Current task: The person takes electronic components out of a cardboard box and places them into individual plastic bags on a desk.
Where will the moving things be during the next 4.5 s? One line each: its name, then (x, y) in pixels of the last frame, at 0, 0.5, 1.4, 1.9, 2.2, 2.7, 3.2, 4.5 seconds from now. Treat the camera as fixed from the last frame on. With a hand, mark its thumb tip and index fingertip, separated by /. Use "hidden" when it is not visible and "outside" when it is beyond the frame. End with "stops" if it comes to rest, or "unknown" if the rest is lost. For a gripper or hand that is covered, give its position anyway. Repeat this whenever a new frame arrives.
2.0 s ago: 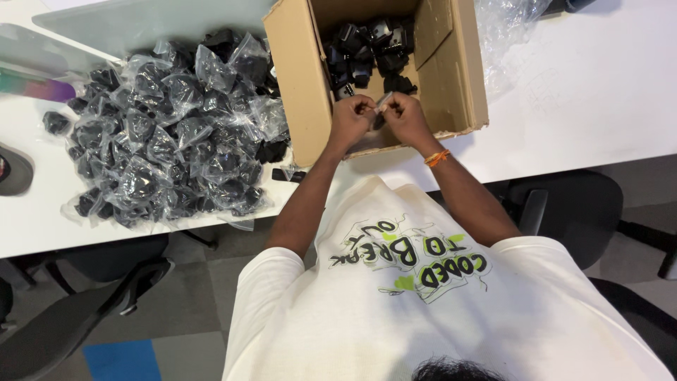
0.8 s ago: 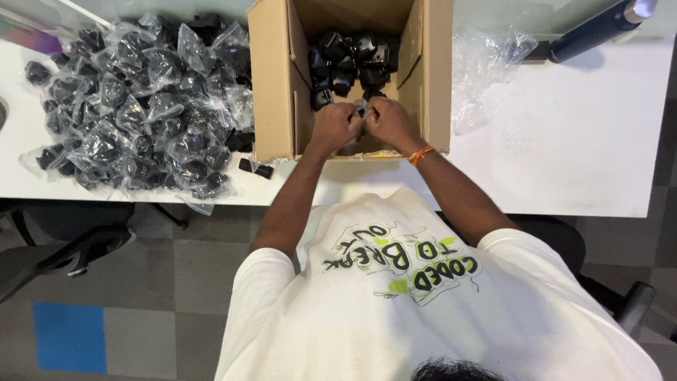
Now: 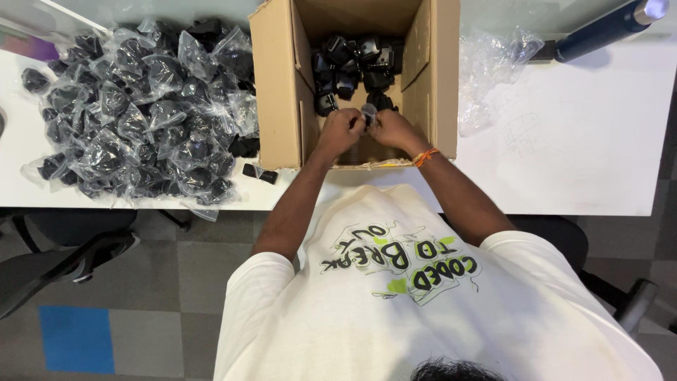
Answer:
clear plastic bag: (368, 114) (368, 107) (367, 113) (366, 124) (370, 126) (377, 107) (373, 112) (349, 113)
black electronic component: (368, 116) (372, 107) (366, 121) (367, 121) (369, 115) (371, 103) (370, 108) (415, 96)
left hand: (362, 119)/(360, 120) (352, 113)/(347, 117) (356, 116)/(355, 107) (365, 114)/(367, 108) (373, 121)/(378, 115) (364, 110)/(358, 93) (352, 100)/(361, 104) (316, 109)/(317, 119)
right hand: (370, 130)/(378, 131) (381, 116)/(383, 111) (375, 116)/(385, 105) (369, 129)/(366, 112) (368, 136)/(365, 120) (370, 116)/(370, 96) (364, 122)/(367, 101) (423, 88)/(411, 80)

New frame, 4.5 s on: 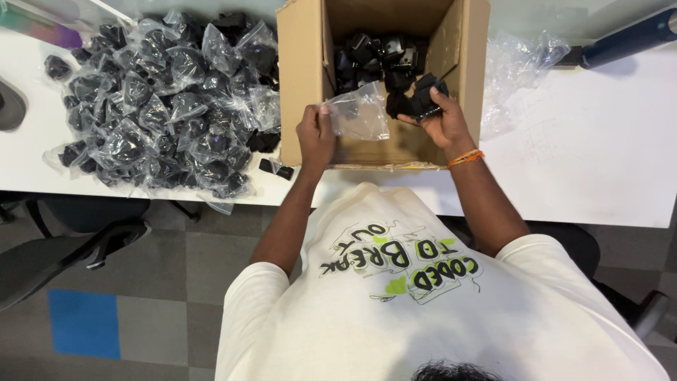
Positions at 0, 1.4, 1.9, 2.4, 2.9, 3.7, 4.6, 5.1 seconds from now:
clear plastic bag: (359, 113) (363, 132) (362, 131) (365, 131) (366, 132) (490, 88) hidden hidden
black electronic component: (425, 97) (378, 87) (364, 70) (361, 73) (348, 85) stops
left hand: (325, 108)/(326, 118) (355, 132)/(348, 135) (355, 133)/(349, 134) (356, 133)/(350, 134) (356, 130)/(350, 129) (350, 125)/(340, 113) (328, 133)/(320, 129) (275, 174)/(256, 157)
right hand: (434, 89)/(422, 81) (379, 99)/(379, 78) (360, 72)/(373, 57) (362, 75)/(368, 58) (366, 125)/(371, 117) (503, 83)/(507, 78) (423, 107)/(425, 101) (397, 123)/(397, 119)

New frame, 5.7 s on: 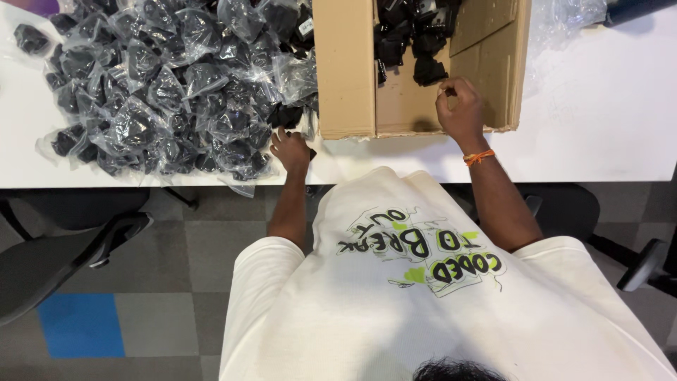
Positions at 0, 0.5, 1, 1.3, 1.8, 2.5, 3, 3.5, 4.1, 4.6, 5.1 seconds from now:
clear plastic bag: (239, 15) (239, 15) (239, 15) (239, 15) (239, 15) (220, 40) (371, 51) (428, 95) (434, 95) (432, 109) (427, 109)
black electronic component: (239, 19) (239, 19) (239, 19) (239, 19) (239, 19) (217, 45) (371, 57) (428, 99) (431, 105) (432, 114) (428, 117)
left hand: (299, 138)/(297, 137) (300, 123)/(297, 131) (291, 130)/(287, 125) (298, 144)/(291, 138) (261, 65)/(241, 38) (222, 46)/(211, 32) (347, 78)/(347, 72) (413, 107)/(416, 102) (418, 104)/(409, 99) (432, 120)/(424, 114) (421, 114)/(418, 114)
right hand: (441, 91)/(443, 88) (435, 91)/(437, 86) (427, 94)/(427, 91) (427, 95)/(428, 93) (420, 102)/(421, 99) (415, 111)/(416, 108) (418, 108)/(422, 106) (435, 100)/(436, 99) (426, 95)/(428, 91) (419, 109)/(424, 103) (422, 106)/(425, 101)

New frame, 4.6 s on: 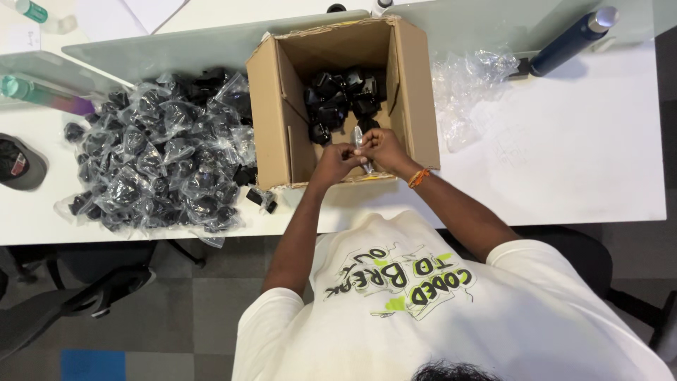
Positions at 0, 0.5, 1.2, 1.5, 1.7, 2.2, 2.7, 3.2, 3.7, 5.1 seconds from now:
clear plastic bag: (362, 149) (355, 148) (347, 143) (344, 139) (345, 143) (336, 131) (331, 133) (343, 135) stops
black electronic component: (362, 153) (357, 155) (347, 139) (344, 133) (344, 140) (336, 134) stops
left hand: (364, 158)/(360, 155) (357, 155)/(358, 156) (355, 147)/(354, 153) (352, 148)/(355, 152) (351, 149)/(353, 152) (327, 137)/(329, 139) (343, 140)/(344, 139) (356, 150)/(357, 146) (335, 130)/(333, 119) (338, 134)/(337, 122)
right hand: (358, 151)/(362, 145) (357, 148)/(360, 143) (355, 146)/(360, 144) (355, 147)/(359, 144) (355, 147)/(359, 144) (370, 132)/(373, 130) (356, 143)/(350, 139) (358, 149)/(358, 129) (349, 150)/(348, 122) (355, 141)/(354, 133)

